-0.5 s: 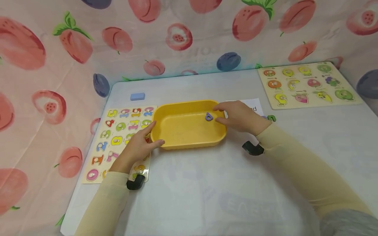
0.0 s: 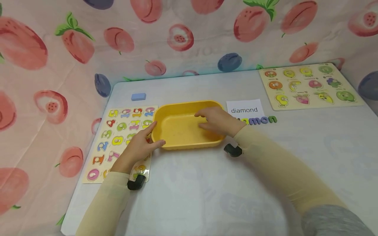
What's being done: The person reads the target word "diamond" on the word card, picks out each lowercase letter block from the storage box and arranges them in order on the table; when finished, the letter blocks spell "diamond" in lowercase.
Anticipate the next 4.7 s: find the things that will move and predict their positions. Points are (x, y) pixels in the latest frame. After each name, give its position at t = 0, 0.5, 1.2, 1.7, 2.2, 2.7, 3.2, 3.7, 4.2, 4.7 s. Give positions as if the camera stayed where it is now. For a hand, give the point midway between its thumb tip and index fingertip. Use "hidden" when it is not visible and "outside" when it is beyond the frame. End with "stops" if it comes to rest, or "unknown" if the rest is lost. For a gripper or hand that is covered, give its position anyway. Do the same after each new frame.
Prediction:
purple letter d block: hidden hidden (200, 123) (200, 124) (199, 127) (197, 126) (211, 118) (236, 118) (265, 120) (280, 119)
right hand: (198, 121) (195, 120) (195, 124) (198, 124) (198, 126) (195, 124) (210, 118) (236, 118) (260, 121) (279, 119)

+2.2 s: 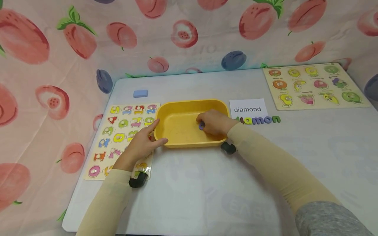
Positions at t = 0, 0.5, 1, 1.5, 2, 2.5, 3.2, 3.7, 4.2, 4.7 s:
purple letter d block: (201, 126) (200, 124) (214, 117) (240, 117) (269, 120) (284, 119) (290, 120) (288, 119) stops
right hand: (200, 125) (198, 122) (213, 117) (240, 118) (264, 121) (283, 119) (289, 120) (286, 119) stops

